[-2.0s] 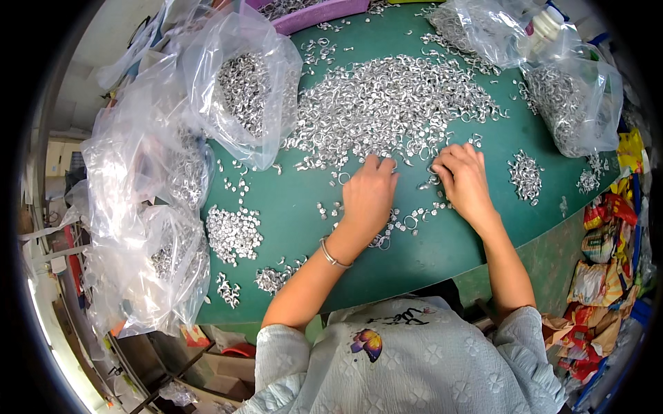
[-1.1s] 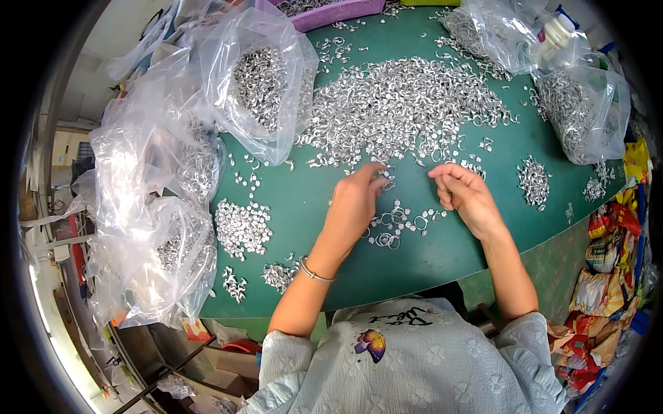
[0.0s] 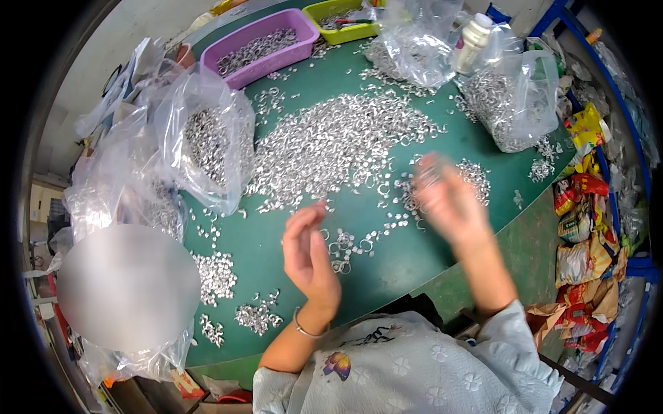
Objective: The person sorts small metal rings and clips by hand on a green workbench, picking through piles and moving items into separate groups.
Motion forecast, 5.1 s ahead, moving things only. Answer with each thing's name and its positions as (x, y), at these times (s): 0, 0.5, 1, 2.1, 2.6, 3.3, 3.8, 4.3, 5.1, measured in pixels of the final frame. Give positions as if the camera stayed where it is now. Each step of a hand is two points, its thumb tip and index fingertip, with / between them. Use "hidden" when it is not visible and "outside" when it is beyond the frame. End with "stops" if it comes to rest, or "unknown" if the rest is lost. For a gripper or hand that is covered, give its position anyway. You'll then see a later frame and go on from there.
left hand: (318, 231)/(315, 208) (322, 199)/(320, 176) (334, 235)/(343, 217) (328, 210)/(325, 196) (333, 239)/(335, 227) (318, 223)/(313, 216) (294, 215)/(296, 213) (302, 216)/(297, 207) (314, 218)/(323, 212)
right hand: (443, 158)/(432, 155) (524, 95)/(527, 81) (358, 233)/(348, 210) (375, 207)/(377, 201) (389, 198)/(379, 201) (335, 208)/(342, 198) (350, 178)/(344, 185) (329, 201)/(330, 195) (339, 213)/(335, 211)

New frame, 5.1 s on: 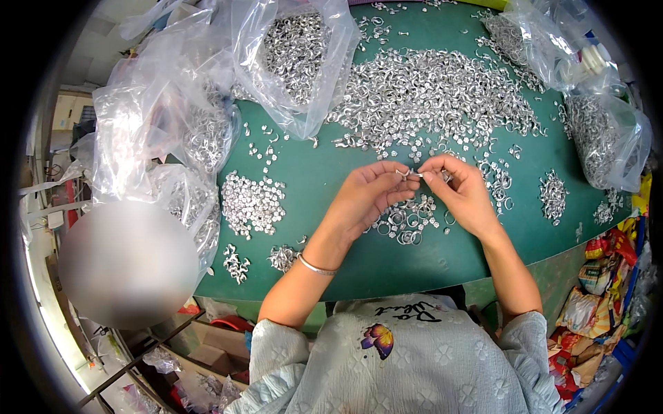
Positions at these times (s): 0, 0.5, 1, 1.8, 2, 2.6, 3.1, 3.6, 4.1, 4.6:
left hand: (398, 172)/(408, 169) (403, 187)/(417, 184) (399, 208)/(403, 199) (379, 189)/(387, 183) (394, 194)/(400, 186) (384, 195)/(404, 201) (384, 192)/(385, 179) (396, 189)/(418, 205) (383, 195)/(383, 187) (383, 192)/(382, 183)
right hand: (426, 176)/(422, 172) (422, 194)/(423, 181) (475, 187)/(468, 185) (415, 197)/(412, 188) (420, 184)/(402, 183) (419, 204)/(416, 192) (441, 188)/(433, 196) (424, 204)/(418, 199) (432, 202)/(432, 195) (435, 204)/(438, 196)

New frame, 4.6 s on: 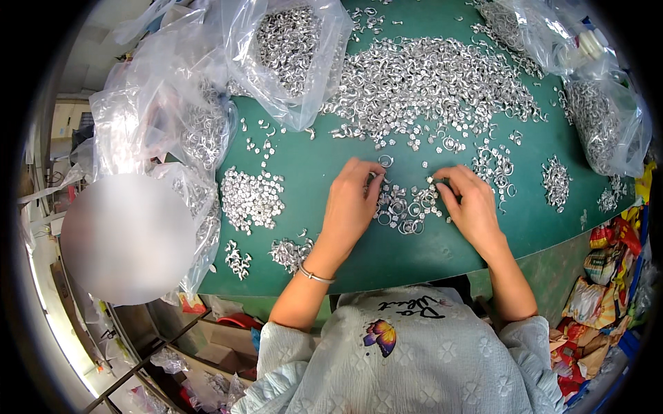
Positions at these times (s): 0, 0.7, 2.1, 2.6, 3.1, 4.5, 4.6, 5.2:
left hand: (383, 182)/(382, 173) (376, 200)/(379, 189) (370, 202)/(381, 192) (379, 218)/(396, 222) (376, 200)/(376, 193) (357, 219)/(395, 189) (364, 225)/(396, 188) (356, 216)/(403, 189)
right hand: (436, 192)/(440, 185) (420, 195)/(427, 192) (417, 199)/(422, 192) (407, 208)/(406, 198) (418, 209)/(410, 200) (405, 245)/(404, 232) (405, 246)/(404, 233) (410, 232)/(408, 220)

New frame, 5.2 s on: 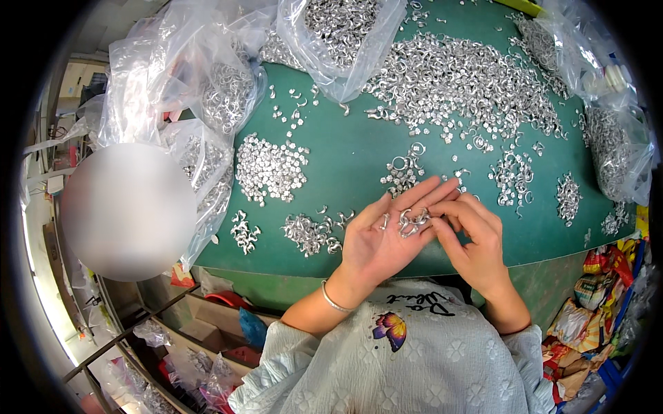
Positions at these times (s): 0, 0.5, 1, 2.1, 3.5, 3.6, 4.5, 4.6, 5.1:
left hand: (391, 196)/(438, 177) (385, 186)/(436, 174) (394, 201)/(438, 177) (402, 186)/(399, 177) (392, 195)/(389, 185) (390, 194)/(389, 185) (396, 178)/(392, 167) (402, 173)/(398, 161) (391, 170)/(389, 158)
right hand: (439, 220)/(439, 207) (422, 239)/(417, 228) (488, 196)/(477, 197) (433, 196)/(434, 188) (419, 196)/(418, 186) (413, 194)/(412, 184) (434, 184)/(435, 174) (432, 172)/(434, 160) (438, 179)/(437, 162)

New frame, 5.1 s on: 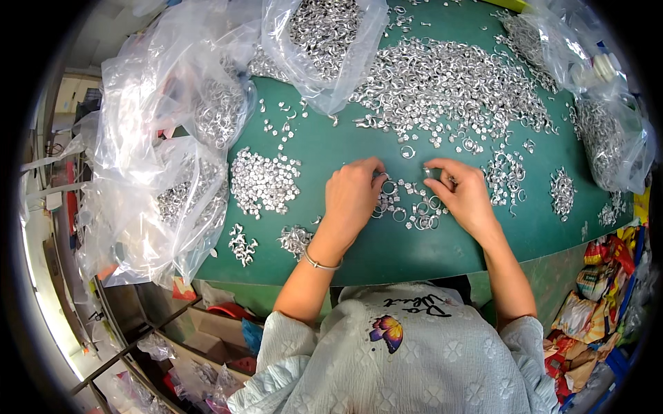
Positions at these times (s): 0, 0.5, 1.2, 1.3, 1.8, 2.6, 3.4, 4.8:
handful of small silver clips: hidden hidden hidden hidden hidden (381, 248) (393, 208) hidden
left hand: (383, 177)/(380, 165) (415, 174)/(421, 176) (404, 185)/(402, 174) (410, 192)/(407, 179) (367, 220)/(362, 215) (372, 241)/(388, 230) (413, 210)/(410, 205) (382, 210)/(392, 200)
right hand: (429, 184)/(428, 166) (448, 175)/(443, 165) (447, 184)/(442, 176) (432, 186)/(432, 173) (395, 233)/(396, 224) (390, 246)/(386, 235) (474, 202)/(469, 200) (559, 176)/(561, 174)

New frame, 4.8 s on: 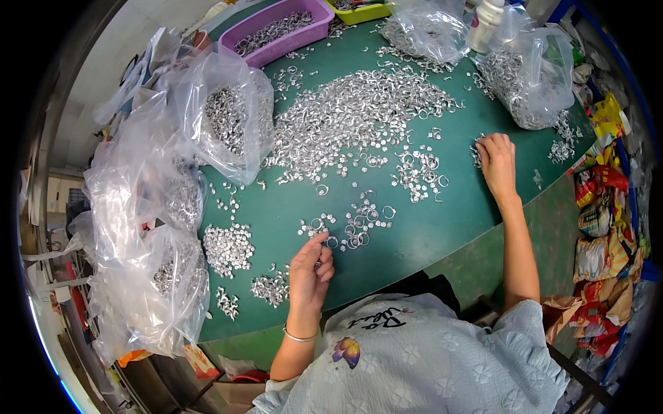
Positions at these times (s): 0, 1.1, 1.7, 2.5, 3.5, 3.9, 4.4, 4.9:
handful of small silver clips: hidden (360, 204) (356, 197) (352, 189) (376, 203) (384, 208) (386, 204) (388, 200)
left hand: (319, 243)/(327, 233) (362, 193)/(369, 189) (386, 169)/(380, 158) (367, 175)/(367, 165) (391, 192)/(382, 182) (388, 182)/(403, 202) (399, 155)/(401, 164) (398, 176)/(407, 180)
right hand: (482, 145)/(484, 141) (402, 184)/(399, 175) (408, 159)/(408, 151) (393, 167)/(383, 176) (401, 184)/(404, 166) (414, 175)/(409, 179) (423, 169)/(426, 170) (408, 162)/(408, 156)

